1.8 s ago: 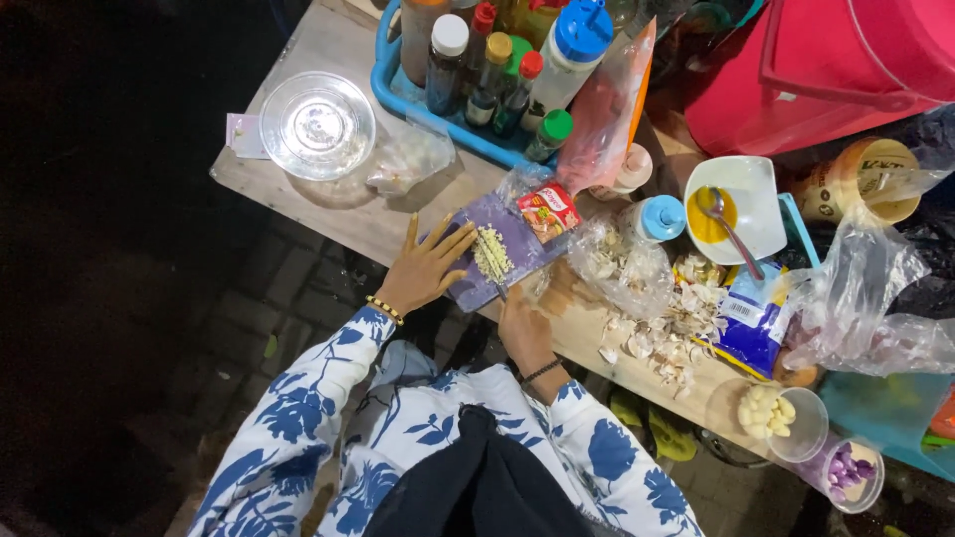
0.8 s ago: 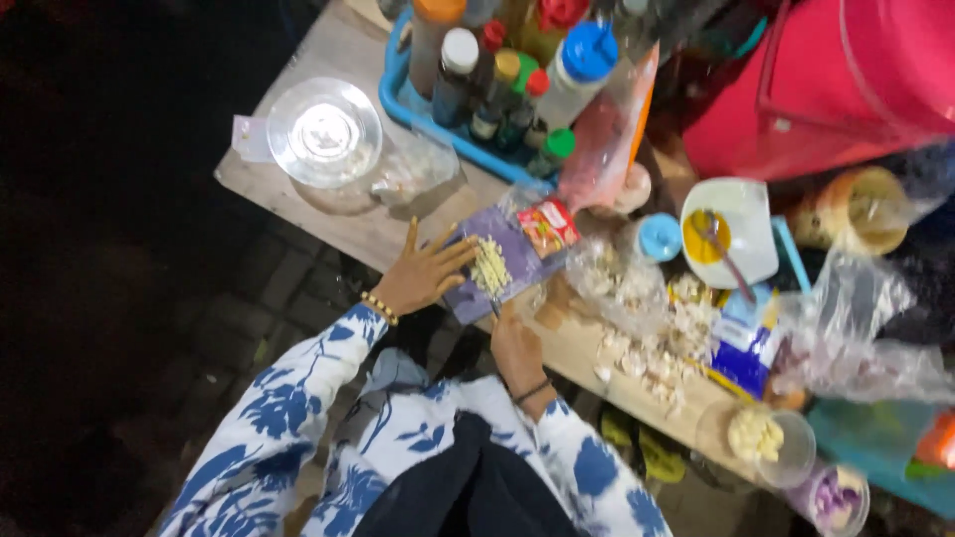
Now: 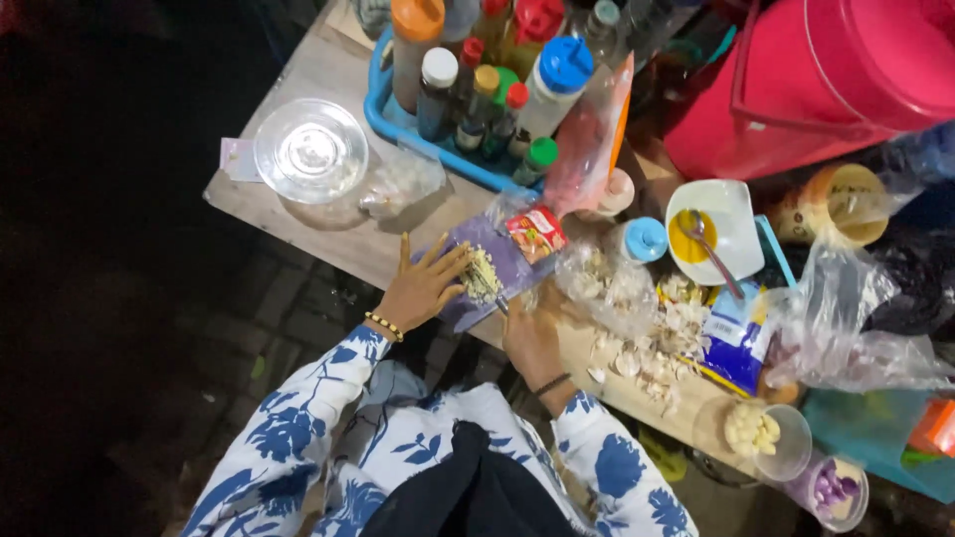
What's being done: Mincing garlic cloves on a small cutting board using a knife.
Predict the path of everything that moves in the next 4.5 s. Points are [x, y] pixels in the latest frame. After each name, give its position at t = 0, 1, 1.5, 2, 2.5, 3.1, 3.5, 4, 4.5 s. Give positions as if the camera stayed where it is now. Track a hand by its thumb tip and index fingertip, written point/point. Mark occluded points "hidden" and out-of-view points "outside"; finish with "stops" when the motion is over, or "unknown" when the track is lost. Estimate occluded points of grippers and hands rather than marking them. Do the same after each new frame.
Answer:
small kitchen knife: [494, 295] [504, 294] [508, 289] [514, 283] [513, 289] [504, 294] [510, 296] [518, 283] [507, 294]
left hand: [465, 288]/[476, 253] [476, 283]/[483, 249] [484, 285]/[487, 249] [485, 280]/[488, 247] [488, 281]/[492, 246] [479, 277]/[490, 248] [481, 279]/[494, 251] [485, 269]/[498, 242] [470, 272]/[485, 254]
right hand: [493, 314]/[513, 301] [503, 296]/[522, 266] [514, 302]/[529, 283] [520, 303]/[534, 282] [521, 304]/[532, 286] [510, 313]/[527, 297] [512, 311]/[531, 289] [523, 308]/[534, 291] [514, 317]/[525, 304]

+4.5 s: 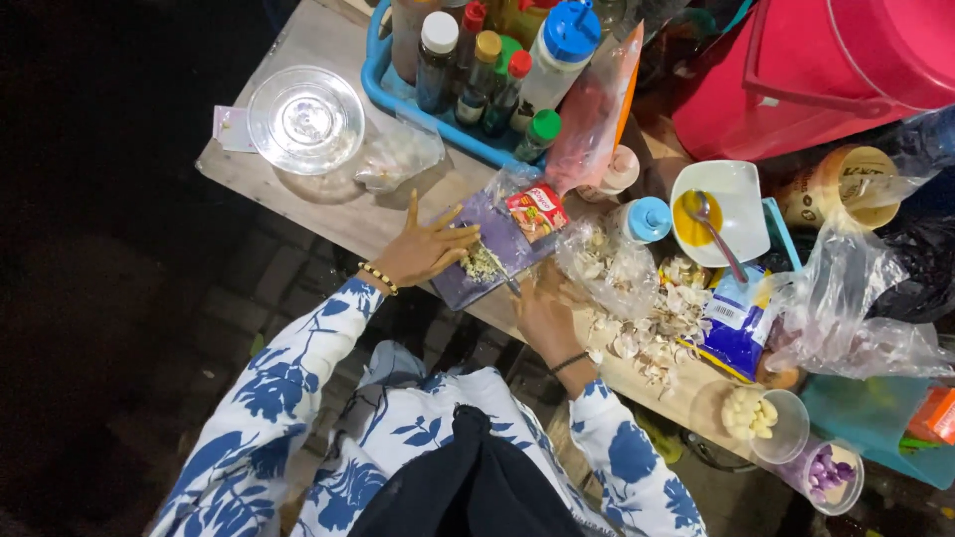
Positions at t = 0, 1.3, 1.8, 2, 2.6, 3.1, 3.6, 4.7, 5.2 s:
small kitchen knife: [504, 274] [508, 276] [489, 271] [492, 272] [496, 276] [496, 280] [482, 283] [484, 283] [491, 275]
red seasoning packet: [536, 212] [548, 209] [552, 219] [557, 223] hidden hidden hidden hidden hidden
left hand: [467, 252]/[483, 234] [535, 214]/[525, 177] [589, 232]/[578, 202] [593, 248]/[595, 217] [624, 217]/[634, 198] [633, 238]/[636, 211] [462, 255]/[472, 235] [449, 265]/[459, 237] [456, 263]/[462, 235]
right hand: [511, 298]/[523, 285] [518, 304]/[520, 313] [515, 315]/[524, 304] [520, 317]/[529, 303] [558, 308]/[572, 289] [530, 303]/[545, 282] [476, 300]/[494, 303] [490, 296]/[503, 285] [496, 294]/[514, 283]

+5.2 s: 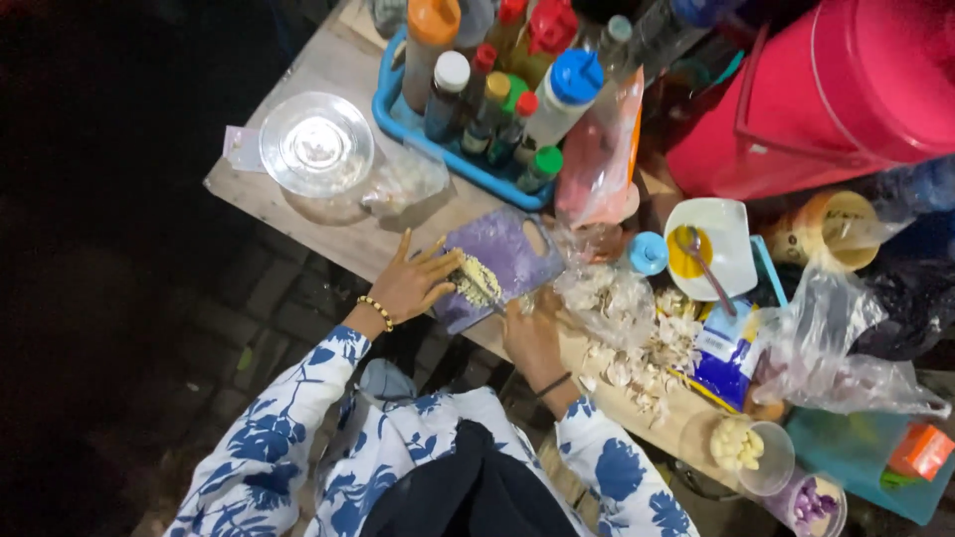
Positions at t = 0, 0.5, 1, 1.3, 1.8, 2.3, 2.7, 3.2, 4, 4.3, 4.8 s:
small kitchen knife: [489, 298] [495, 301] [498, 297] [498, 296] [503, 292] [514, 289] [528, 263] [501, 286] [497, 298] [489, 309] [498, 298]
left hand: [458, 287]/[464, 260] [466, 287]/[470, 262] [464, 287]/[474, 262] [467, 286]/[474, 258] [468, 282]/[475, 257] [471, 280]/[482, 258] [496, 237]/[509, 224] [429, 279]/[465, 267] [422, 292]/[466, 272] [417, 302]/[455, 282] [421, 301]/[462, 278]
right hand: [494, 318]/[512, 307] [509, 318]/[518, 303] [503, 317]/[517, 297] [508, 316]/[525, 297] [514, 310]/[531, 300] [538, 308]/[544, 300] [533, 285]/[547, 282] [529, 302]/[533, 295] [512, 318]/[518, 303] [505, 327]/[505, 307] [512, 317]/[517, 304]

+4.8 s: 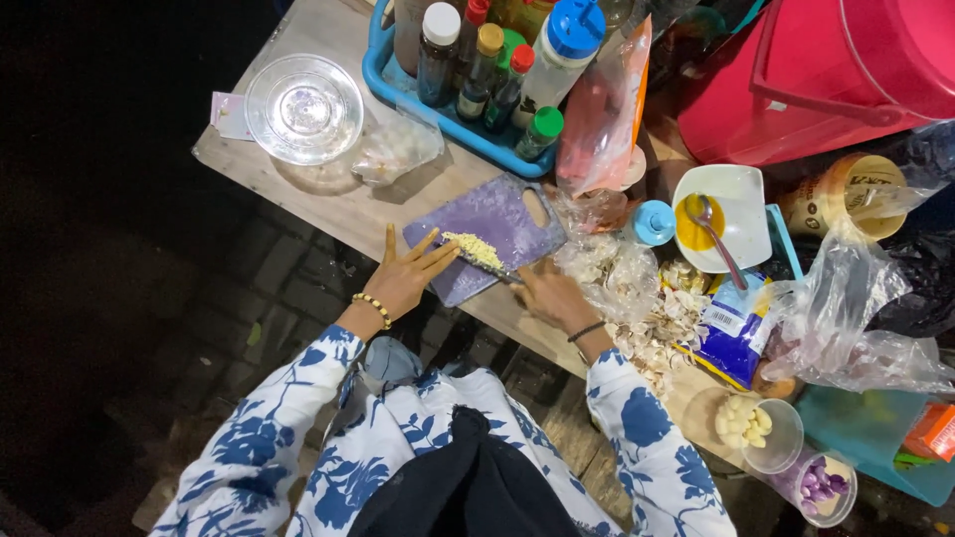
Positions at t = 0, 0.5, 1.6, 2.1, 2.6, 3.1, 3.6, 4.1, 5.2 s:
small kitchen knife: [495, 272] [504, 266] [498, 272] [499, 266] [504, 269] [510, 265] [512, 261] [518, 257] [491, 269]
pile of minced garlic: [473, 249] [475, 247] [490, 245] [487, 247] [490, 247] [492, 243] [491, 243] [491, 243] [483, 242]
left hand: [417, 274]/[458, 251] [428, 282]/[465, 259] [448, 237]/[484, 221] [450, 237]/[484, 223] [454, 238]/[485, 224] [457, 237]/[491, 222] [460, 240]/[492, 224] [468, 236]/[495, 220] [441, 222]/[483, 206]
right hand: [510, 290]/[516, 278] [531, 276]/[536, 271] [496, 290]/[513, 286] [494, 290]/[514, 286] [504, 288]/[524, 281] [512, 283]/[530, 271] [515, 281]/[532, 264] [523, 277]/[540, 273] [487, 288]/[498, 289]

